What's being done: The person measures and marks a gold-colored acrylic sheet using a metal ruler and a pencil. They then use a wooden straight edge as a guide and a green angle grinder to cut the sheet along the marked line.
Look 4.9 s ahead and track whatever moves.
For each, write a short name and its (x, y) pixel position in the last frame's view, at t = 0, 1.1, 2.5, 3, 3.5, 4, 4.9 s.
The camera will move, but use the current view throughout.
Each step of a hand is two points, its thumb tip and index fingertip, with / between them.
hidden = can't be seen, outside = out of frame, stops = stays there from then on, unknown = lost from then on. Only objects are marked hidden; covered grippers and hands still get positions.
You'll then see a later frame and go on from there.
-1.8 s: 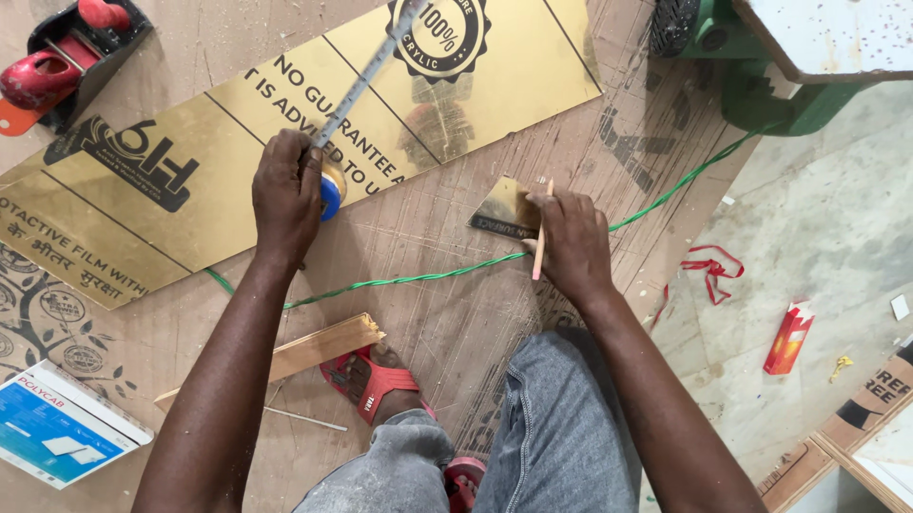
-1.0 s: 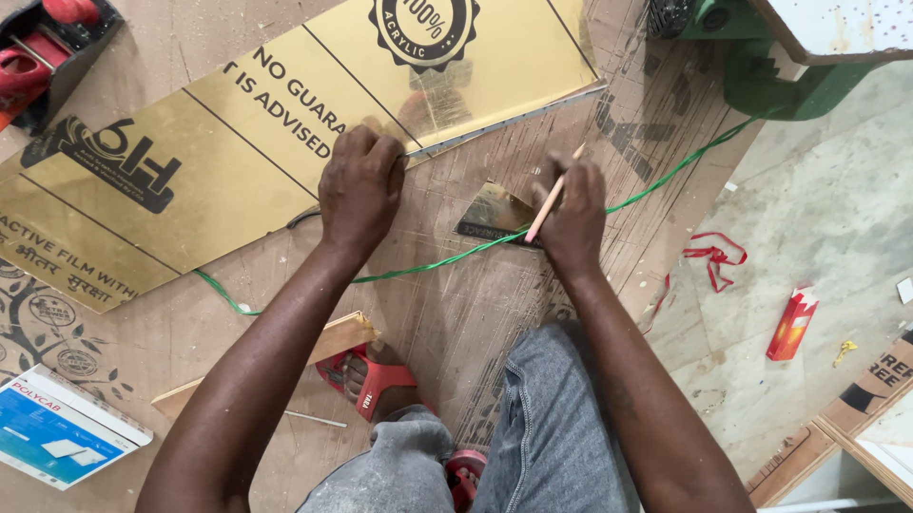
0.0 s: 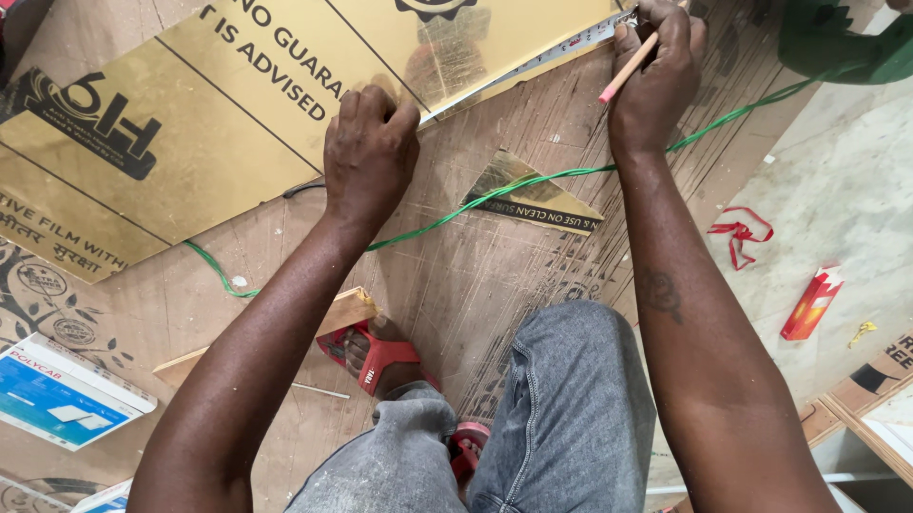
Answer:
pencil with pink end: (633, 63) (676, 85) (649, 64) (647, 62) (648, 64) stops
right hand: (620, 26)/(642, 10) (636, 58)/(642, 49) (598, 55)/(607, 52) stops

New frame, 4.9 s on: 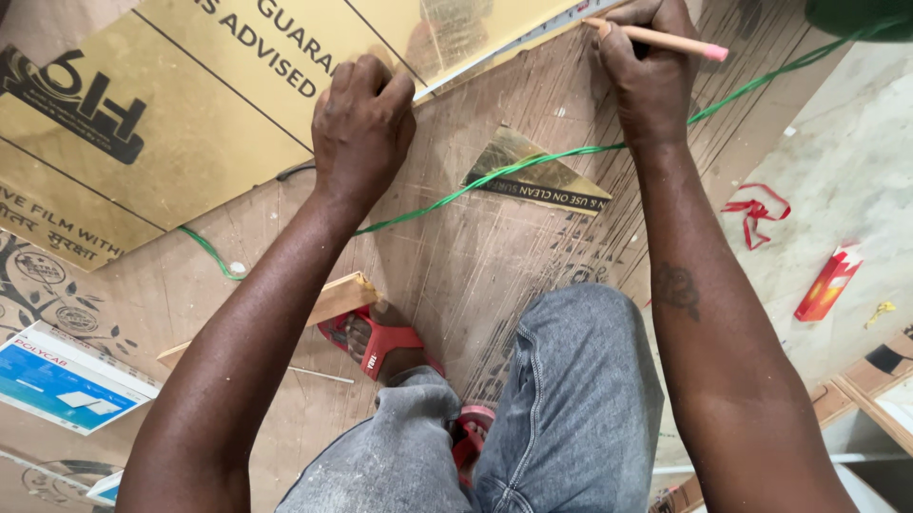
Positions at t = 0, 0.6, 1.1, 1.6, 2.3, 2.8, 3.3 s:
blue tape measure: (388, 111) (386, 114) (395, 148) (395, 149) (384, 153) (291, 67) (308, 45)
pencil with pink end: (655, 37) (662, 41) (658, 41) (659, 41) (681, 36) outside outside
left hand: (403, 98)/(400, 91) (403, 100)/(397, 99) (396, 98)/(382, 101) (394, 98)/(381, 102) (383, 102)/(370, 103) (287, 6)/(273, 7) outside
right hand: (606, 24)/(615, 20) (609, 28)/(622, 23) (609, 27)/(623, 21) (606, 28)/(621, 25) (638, 13)/(649, 3) outside outside

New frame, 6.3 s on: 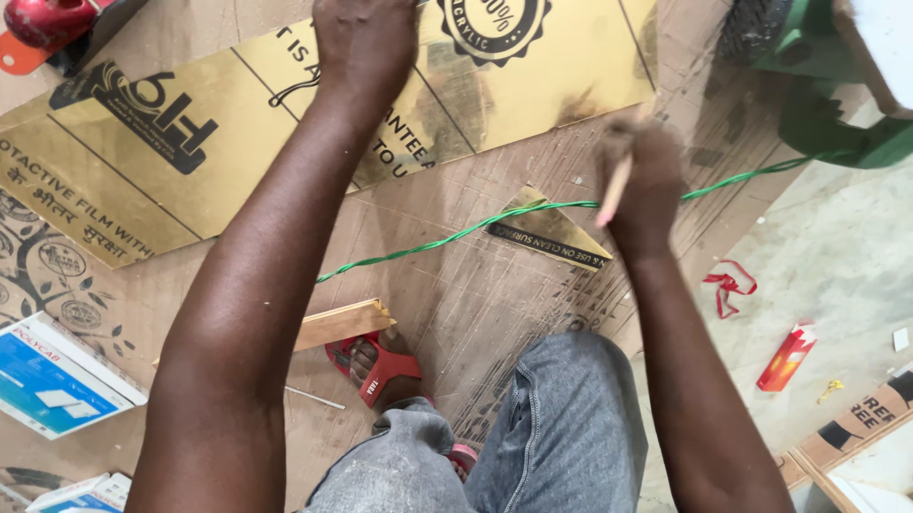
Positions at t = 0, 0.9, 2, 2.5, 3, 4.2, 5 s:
pencil with pink end: (618, 185) (492, 375) (664, 228) (667, 240) (680, 245) (670, 243) (660, 243)
small triangular gold acrylic offcut: (544, 228) (451, 379) (503, 365) stops
wooden straight edge: (312, 331) (231, 393) (655, 94) (640, 78) (634, 72) (609, 77) (592, 78)
right hand: (604, 148)/(615, 130) (486, 368)/(481, 348) (645, 216)/(702, 177) (636, 239)/(694, 190) (649, 244)/(703, 191) (641, 246)/(686, 191) (633, 248)/(674, 192)

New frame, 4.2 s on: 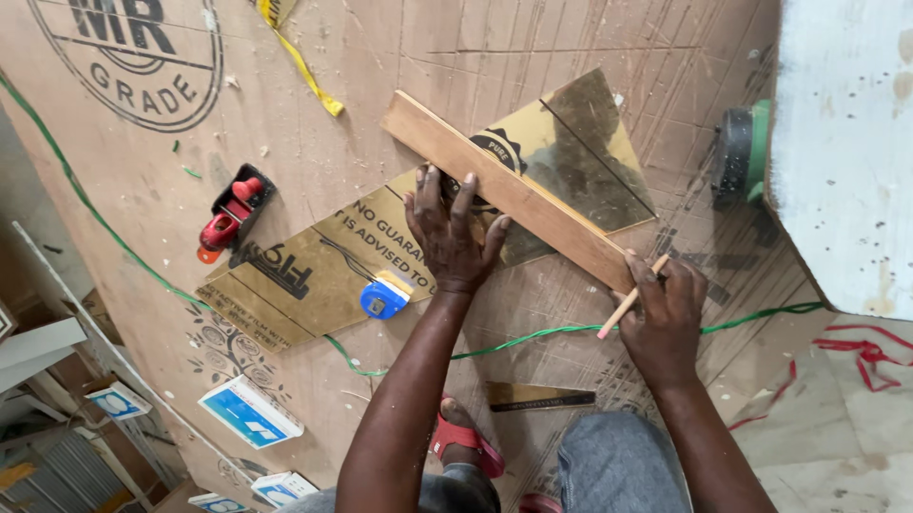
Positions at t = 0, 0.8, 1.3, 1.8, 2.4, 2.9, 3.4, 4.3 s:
left hand: (507, 216)/(468, 177) (510, 218)/(470, 182) (511, 220)/(473, 186) (521, 216)/(479, 176) (548, 221)/(485, 174) (545, 219)/(467, 150) stops
right hand: (616, 299)/(631, 252) (614, 299)/(629, 252) (613, 301)/(629, 256) (627, 297)/(635, 251) (629, 296)/(639, 247) (634, 293)/(638, 244) (623, 293)/(637, 244) (630, 298)/(635, 246)

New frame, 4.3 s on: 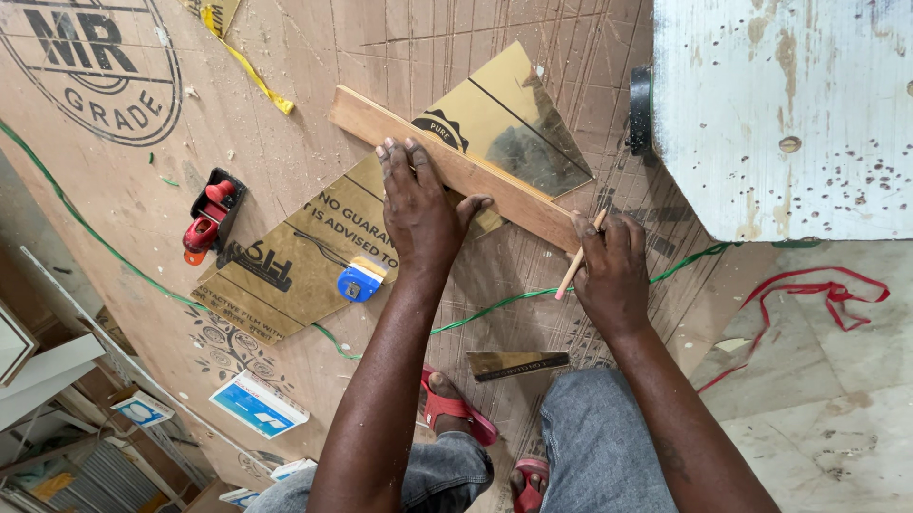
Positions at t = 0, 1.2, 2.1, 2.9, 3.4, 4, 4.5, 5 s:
pencil with pink end: (579, 255) (578, 257) (577, 259) (576, 260) (578, 256) (580, 253) (573, 256) (556, 261)
wooden straight edge: (458, 170) (456, 173) (455, 174) (454, 175) (454, 172) (458, 167) (448, 174) (433, 186)
left hand: (489, 201)/(407, 142) (488, 206)/(406, 144) (486, 208)/(404, 147) (487, 208)/(406, 148) (488, 205)/(406, 146) (490, 202)/(410, 144) (485, 202)/(401, 148) (456, 206)/(385, 164)
right hand: (583, 264)/(578, 214) (576, 267)/(577, 216) (576, 267)/(575, 217) (576, 267)/(575, 218) (581, 265)/(575, 215) (583, 258)/(580, 217) (579, 257)/(575, 215) (562, 264)/(555, 231)

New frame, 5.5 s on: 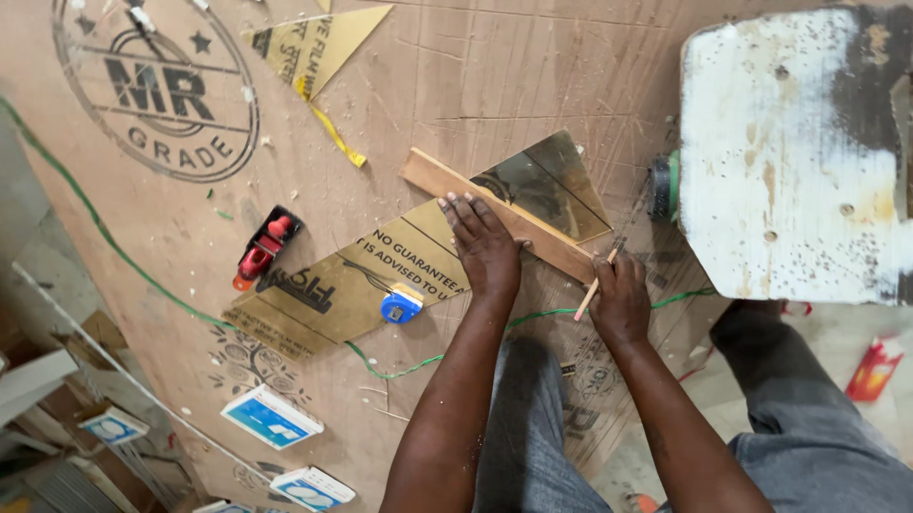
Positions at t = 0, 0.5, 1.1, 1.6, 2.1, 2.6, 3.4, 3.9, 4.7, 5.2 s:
pencil with pink end: (595, 284) (595, 271) (592, 317) (596, 350) stops
wooden straight edge: (499, 217) (500, 204) (502, 191) (513, 193) (506, 195) (511, 190) (527, 202) (525, 198) (522, 193) (518, 202)
green power cutter with board base: (787, 164) (787, 164) (787, 164) (787, 164) (794, 168) (792, 360) (642, 320) (639, 300) (625, 288) (623, 286)
left hand: (530, 239)/(468, 195) (534, 231)/(464, 184) (534, 221)/(458, 165) (542, 221)/(469, 163) (538, 219)/(464, 163) (539, 213)/(467, 158) (531, 209)/(457, 158) unknown
right hand: (598, 286)/(597, 257) (598, 274)/(597, 252) (590, 293)/(593, 279) (667, 295)/(673, 289) (782, 189)/(770, 185) (855, 327)/(865, 320) (702, 304)/(723, 282) (706, 293)/(710, 253) (710, 288)/(705, 268) (701, 281)/(701, 265)

